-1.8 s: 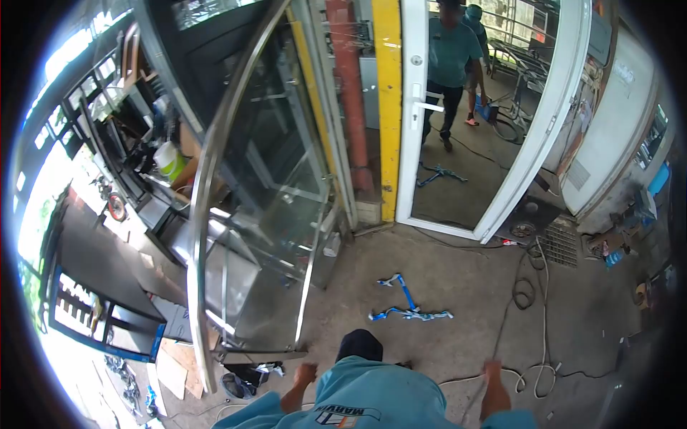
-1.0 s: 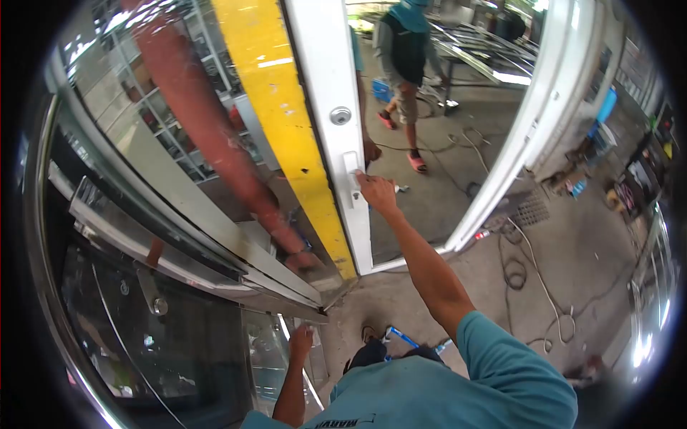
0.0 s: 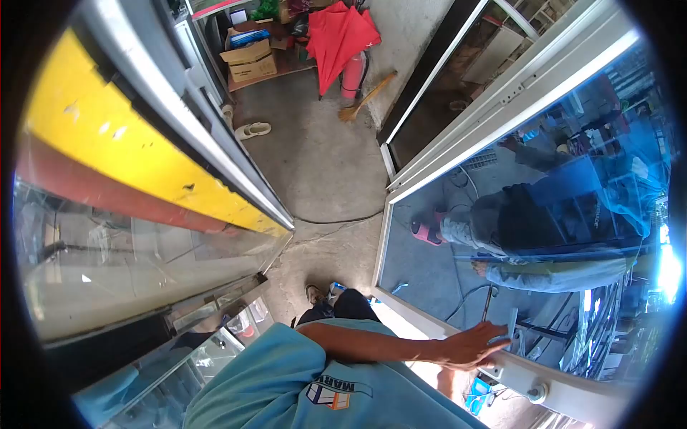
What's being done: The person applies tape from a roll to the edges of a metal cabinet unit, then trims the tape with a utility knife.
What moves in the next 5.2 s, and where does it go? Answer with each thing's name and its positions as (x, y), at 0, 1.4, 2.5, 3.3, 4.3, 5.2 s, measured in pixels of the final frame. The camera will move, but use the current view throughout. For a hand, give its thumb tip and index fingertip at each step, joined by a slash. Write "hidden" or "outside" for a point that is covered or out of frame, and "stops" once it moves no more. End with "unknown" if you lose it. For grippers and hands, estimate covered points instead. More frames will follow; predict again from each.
white-framed glass door: (521, 231) hidden hidden hidden (396, 175) (396, 175)
roll of clear tape: hidden hidden (48, 111) (55, 118) (82, 80) (193, 85)
left hand: (488, 363)/(508, 339) (206, 130)/(206, 134) (122, 182)/(126, 188) (105, 166)/(109, 170) (85, 89)/(91, 87) (202, 73)/(220, 71)
right hand: (446, 320)/(447, 320) (287, 78)/(288, 76) (91, 114)/(92, 115) (56, 113)/(58, 113) (85, 91)/(80, 98) (197, 100)/(202, 104)

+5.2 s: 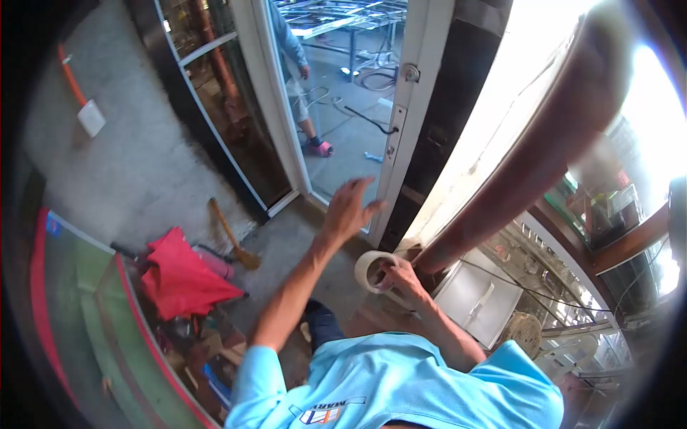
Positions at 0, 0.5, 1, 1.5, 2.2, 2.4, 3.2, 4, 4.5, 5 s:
white-framed glass door: (343, 107) (354, 78) (363, 60) (353, 52) (330, 58) (326, 72) hidden hidden hidden hidden
roll of clear tape: (376, 271) (358, 234) (375, 165) (397, 188) (473, 168) (482, 125) (495, 80) (521, 55) (556, 76) (583, 97)
left hand: (382, 199)/(369, 180) (392, 146)/(385, 135) (420, 111)/(411, 107) (413, 68)/(412, 65) (393, 67)/(382, 67) (393, 88)/(385, 96) (443, 72)/(442, 76) (516, 55)/(520, 60) (554, 78)/(555, 82) (581, 98)/(582, 102)
right hand: (382, 263)/(378, 266) (366, 239)/(365, 237) (377, 173)/(384, 172) (397, 198)/(405, 202) (475, 170)/(476, 177) (483, 129)/(483, 131) (494, 83)/(498, 88) (522, 55)/(527, 59) (553, 77)/(557, 82) (581, 102)/(584, 101)

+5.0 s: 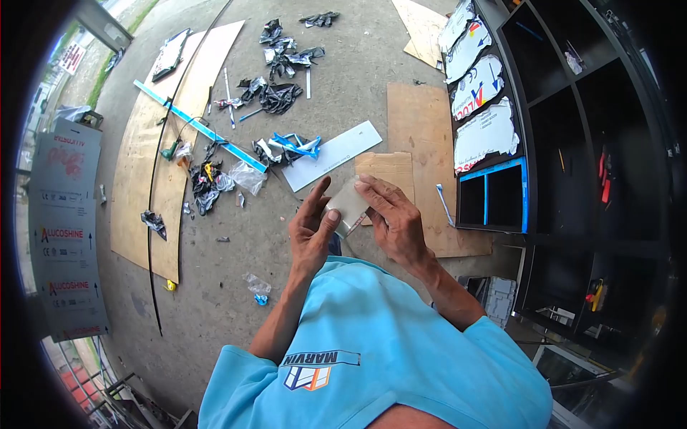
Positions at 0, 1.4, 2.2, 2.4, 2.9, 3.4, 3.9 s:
roll of clear tape: (348, 206) outside outside outside outside outside outside
left hand: (337, 211)/(325, 180) outside outside outside outside outside outside
right hand: (368, 212)/(358, 183) outside outside outside outside outside outside

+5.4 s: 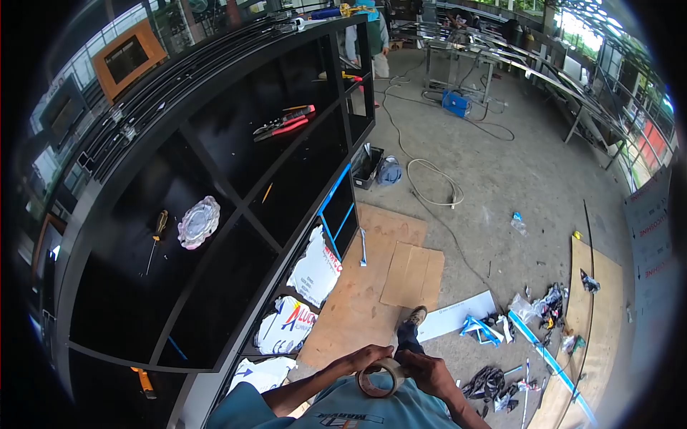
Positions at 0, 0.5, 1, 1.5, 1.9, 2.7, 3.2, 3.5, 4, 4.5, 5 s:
roll of clear tape: (380, 378) (432, 255) (429, 173) (418, 143) (435, 124) (449, 118) (440, 118) (434, 128) (424, 130) (413, 139) (406, 137)
left hand: (392, 348)/(390, 364) (431, 227)/(434, 249) (429, 157)/(431, 174) (410, 130)/(419, 145) (410, 117)/(419, 124) (427, 110)/(437, 123) (420, 112)/(430, 124) (423, 128)/(422, 129) (402, 120)/(413, 131) (388, 131)/(402, 137) (385, 136)/(393, 144)
right hand: (411, 371)/(401, 351) (456, 241)/(442, 223) (446, 164)/(440, 155) (429, 130)/(415, 124) (434, 117)/(421, 106) (451, 116)/(436, 105) (441, 111)/(425, 102) (436, 118)/(422, 111) (423, 116)/(408, 113) (408, 125)/(391, 124) (406, 126)/(391, 122)

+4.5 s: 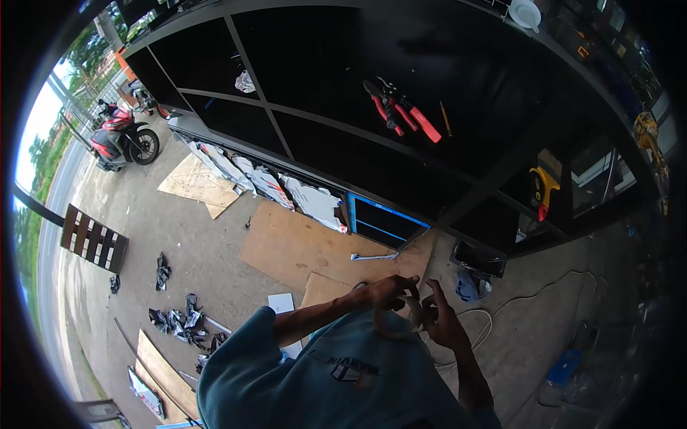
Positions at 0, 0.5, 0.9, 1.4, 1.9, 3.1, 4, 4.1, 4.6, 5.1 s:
roll of clear tape: (397, 316) (388, 304) (401, 320) (439, 376) (407, 401) outside (293, 419) (278, 417) (203, 412) (164, 385)
left hand: (417, 276)/(415, 301) (403, 270)/(400, 283) (425, 289)/(415, 299) (448, 345)/(441, 353) (388, 377)/(404, 381) outside/(304, 427) (254, 406)/(282, 402) (242, 404)/(270, 400) (179, 404)/(191, 398) (166, 386)/(159, 388)
right hand: (427, 312)/(428, 281) (414, 308)/(420, 281) (423, 329)/(429, 304) (461, 369)/(466, 347) (423, 388)/(402, 378) outside/(307, 428) (288, 403)/(268, 400) (276, 402)/(263, 399) (196, 397)/(198, 395) (159, 378)/(162, 377)

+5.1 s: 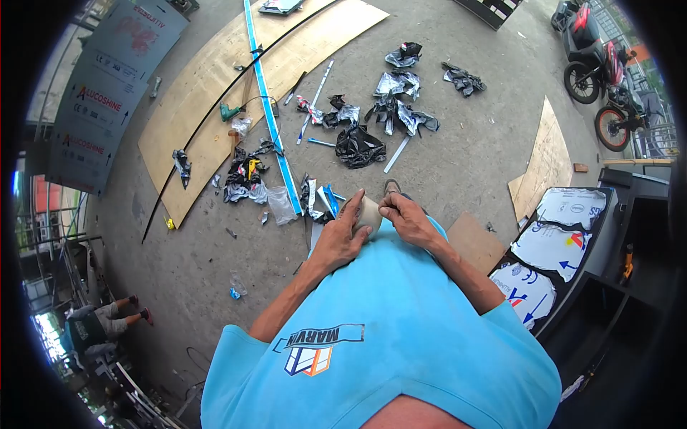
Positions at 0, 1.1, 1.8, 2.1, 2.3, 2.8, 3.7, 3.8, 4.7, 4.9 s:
roll of clear tape: (367, 217) (252, 78) (243, 66) (257, 84) (267, 94) (258, 94) (247, 171) (247, 207) (307, 416) outside
black and yellow utility knife: hidden (272, 107) (272, 107) (272, 107) (280, 113) (259, 99) (218, 215) (228, 254) outside outside
left hand: (367, 232)/(356, 191) (257, 62)/(252, 66) (244, 69)/(247, 71) (257, 88)/(258, 91) (268, 99)/(271, 101) (257, 99)/(261, 101) (236, 189)/(230, 212) (236, 225)/(235, 247) (297, 422)/(295, 423) outside
right hand: (382, 211)/(382, 209) (257, 51)/(263, 50) (236, 73)/(242, 73) (267, 100)/(271, 102) (274, 112)/(280, 113) (257, 102)/(260, 103) (225, 209)/(236, 224) (231, 248)/(242, 257) outside outside

